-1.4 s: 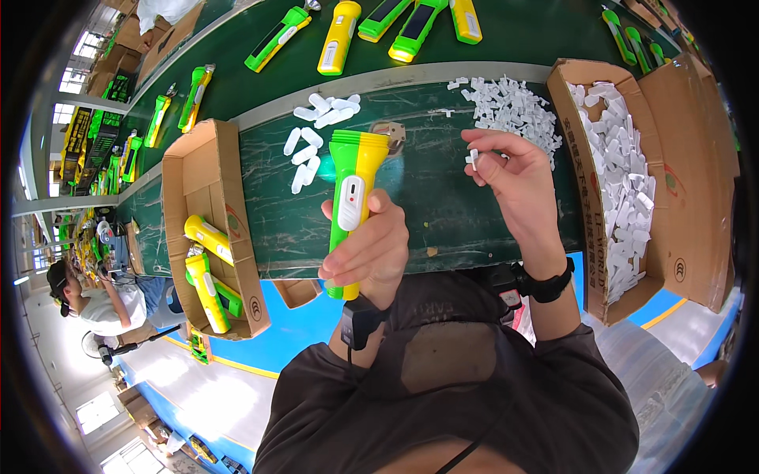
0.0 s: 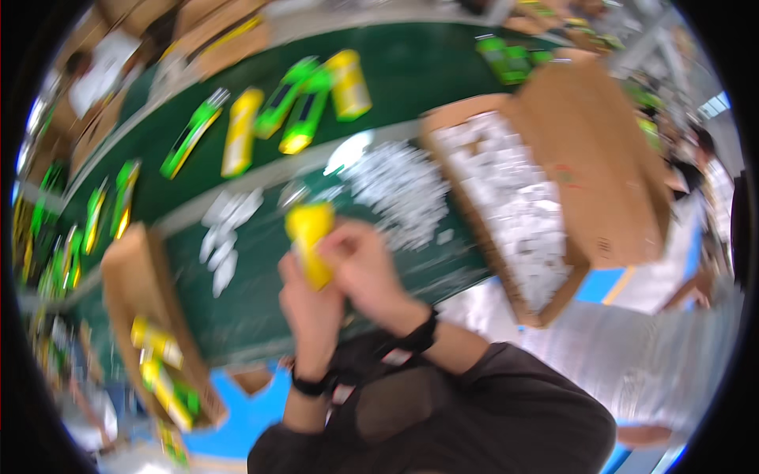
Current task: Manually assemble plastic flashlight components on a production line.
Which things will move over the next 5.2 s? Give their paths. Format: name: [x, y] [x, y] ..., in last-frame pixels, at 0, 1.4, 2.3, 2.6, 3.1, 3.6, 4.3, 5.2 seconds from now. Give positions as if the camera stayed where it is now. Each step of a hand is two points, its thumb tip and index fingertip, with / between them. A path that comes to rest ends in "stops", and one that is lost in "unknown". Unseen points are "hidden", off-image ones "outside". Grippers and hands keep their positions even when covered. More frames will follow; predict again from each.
green and yellow flashlight: [312, 243] [334, 227] [294, 251] [356, 130] [404, 77] [399, 74] [398, 65] [406, 71]
green and yellow flashlight: [307, 110] [307, 110] [307, 110] [307, 110] [307, 110] [307, 110] [307, 110] [331, 103]
left hand: [334, 263]/[309, 256] [362, 240]/[334, 236] [273, 269]/[243, 256] [281, 166]/[257, 140] [241, 155]/[214, 147] [249, 183]/[229, 183] [171, 399]/[168, 409] [164, 395]/[139, 405]
right hand: [322, 245]/[323, 247] [345, 219]/[338, 200] [338, 287]/[318, 224] [332, 171]/[336, 123] [374, 80]/[383, 69] [380, 82]/[384, 74] [373, 91]/[384, 83] [338, 103]/[368, 83]

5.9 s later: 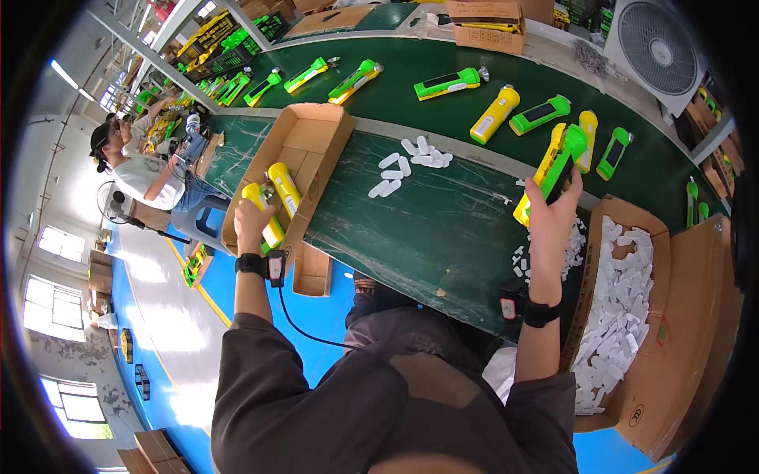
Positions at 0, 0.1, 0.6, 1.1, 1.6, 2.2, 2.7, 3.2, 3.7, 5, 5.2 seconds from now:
green and yellow flashlight: [553, 173] [561, 173] [541, 184] [464, 176] [410, 179] [424, 175] [392, 154] [404, 160] [414, 159] [404, 164] [402, 164]
left hand: [276, 203]/[254, 202] [285, 200]/[263, 198] [280, 211]/[257, 202] [456, 149]/[501, 169] [422, 169]/[447, 167] [428, 172]/[438, 161] [407, 151]/[422, 138] [408, 153]/[437, 146] [419, 156]/[444, 147] [413, 164]/[432, 159] [412, 165]/[429, 160]
right hand: [537, 181]/[574, 166] [532, 188]/[574, 165] [493, 199]/[541, 173] [472, 201]/[511, 160] [425, 207]/[450, 167] [500, 119]/[528, 73] unknown

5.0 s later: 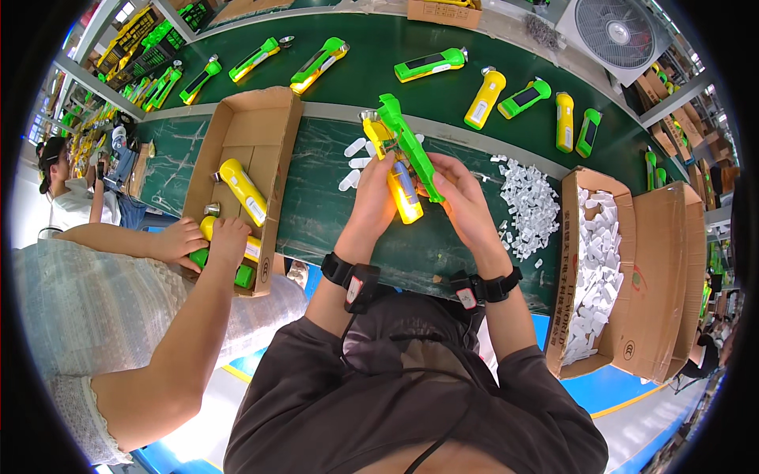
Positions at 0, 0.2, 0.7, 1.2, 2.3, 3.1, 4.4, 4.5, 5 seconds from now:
green and yellow flashlight: [401, 158] [399, 158] [398, 160] [394, 164] [344, 200] [378, 177] [365, 174] [359, 176] [348, 170]
white oval switch cover: hidden hidden hidden hidden [391, 141] [380, 170] hidden hidden hidden
left hand: [389, 152]/[407, 144] [387, 152]/[403, 145] [386, 154]/[401, 141] [379, 155]/[392, 140] [360, 198]/[349, 177] [404, 179]/[378, 158] [373, 168]/[371, 154] [366, 173]/[364, 155] [353, 167]/[350, 149]
right hand: [434, 176]/[425, 158] [434, 174]/[423, 157] [423, 188]/[422, 166] [420, 192]/[418, 177] [398, 146]/[392, 135] [383, 171]/[389, 163] unknown

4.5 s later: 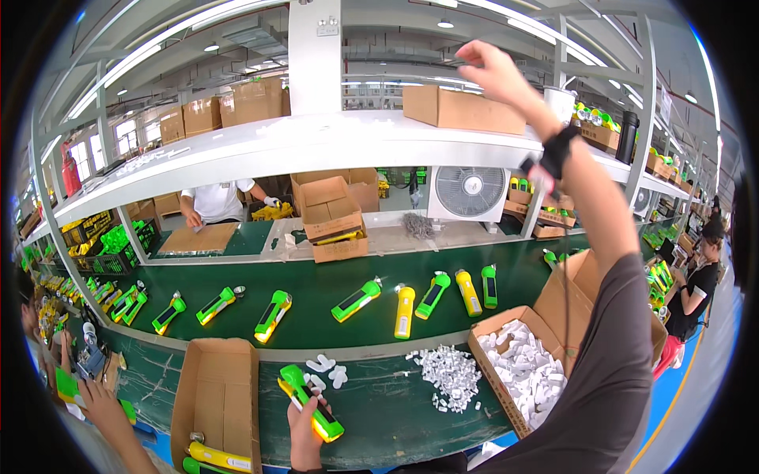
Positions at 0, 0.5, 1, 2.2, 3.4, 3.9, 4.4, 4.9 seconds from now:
green and yellow flashlight: [310, 403] [301, 400] [297, 410] [286, 429] [320, 448] [327, 450] [323, 452] [325, 456]
green and yellow flashlight: hidden hidden [474, 64] [271, 150] [215, 391] [205, 361] [205, 358] [199, 354]
yellow half shell with solar panel: hidden hidden [455, 41] [313, 79] [224, 373] [219, 382] stops
left hand: [314, 400]/[309, 388] [304, 397]/[297, 385] [297, 409]/[294, 396] [290, 426]/[284, 412] [330, 446]/[326, 436] [337, 447]/[333, 436] [334, 451]/[329, 438] [334, 455]/[328, 438]
right hand: [466, 71]/[459, 53] [470, 117]/[452, 106] [479, 85]/[467, 67] [353, 130]/[327, 97] [229, 376]/[215, 376] [208, 364]/[206, 353] [214, 342]/[202, 351] [217, 366]/[211, 341]

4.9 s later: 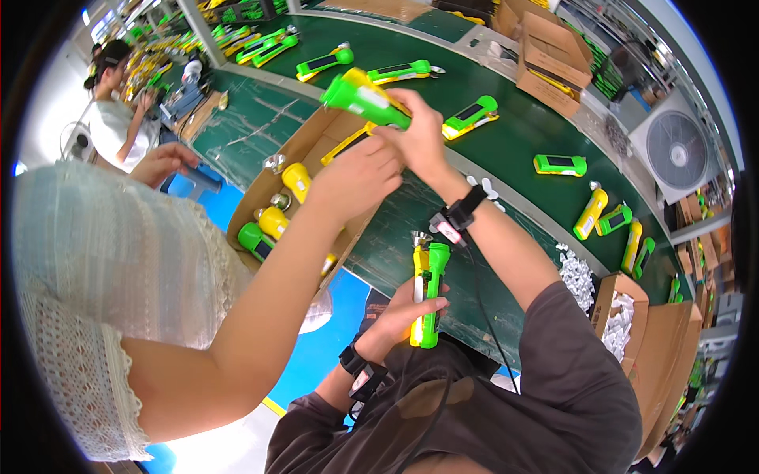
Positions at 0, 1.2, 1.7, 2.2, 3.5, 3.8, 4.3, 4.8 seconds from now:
green and yellow flashlight: [428, 294] [423, 295] [439, 286] [464, 275] [531, 198] [517, 237] [507, 264] [510, 252]
green and yellow flashlight: [369, 101] [283, 93] [147, 77] stops
left hand: [443, 302]/[443, 275] [438, 302]/[437, 275] [454, 294]/[454, 269] [481, 284]/[484, 267] [547, 205]/[537, 185] [528, 238]/[522, 215] [489, 237]/[512, 237] [494, 235]/[517, 241]
right hand: [379, 126]/[391, 92] [348, 93]/[349, 63] unknown

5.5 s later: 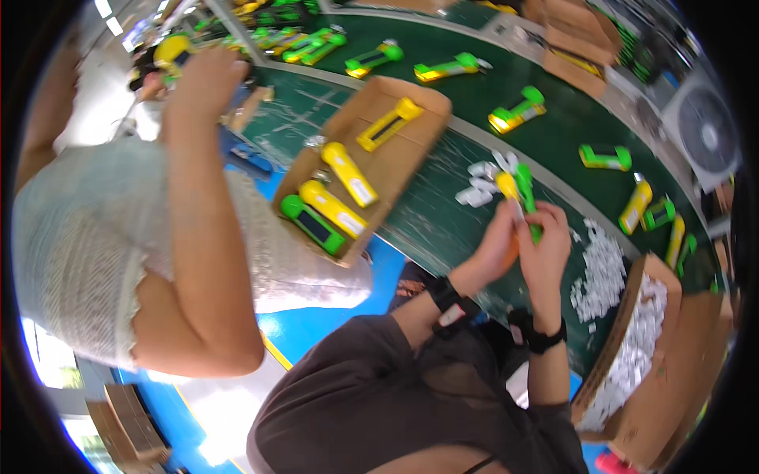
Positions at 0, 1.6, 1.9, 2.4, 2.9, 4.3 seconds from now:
green and yellow flashlight: [521, 207] [512, 209] [524, 216] [519, 215] [513, 219] [503, 240]
left hand: [503, 198]/[524, 191] [506, 198]/[520, 198] [517, 197]/[531, 197] [500, 193]/[530, 197] [497, 196]/[526, 201] [515, 250]/[507, 208]
right hand: [524, 223]/[529, 218] [528, 259]/[539, 232] [526, 264]/[543, 239] [520, 263]/[540, 236] [513, 269]/[534, 245] [565, 229]/[571, 226]

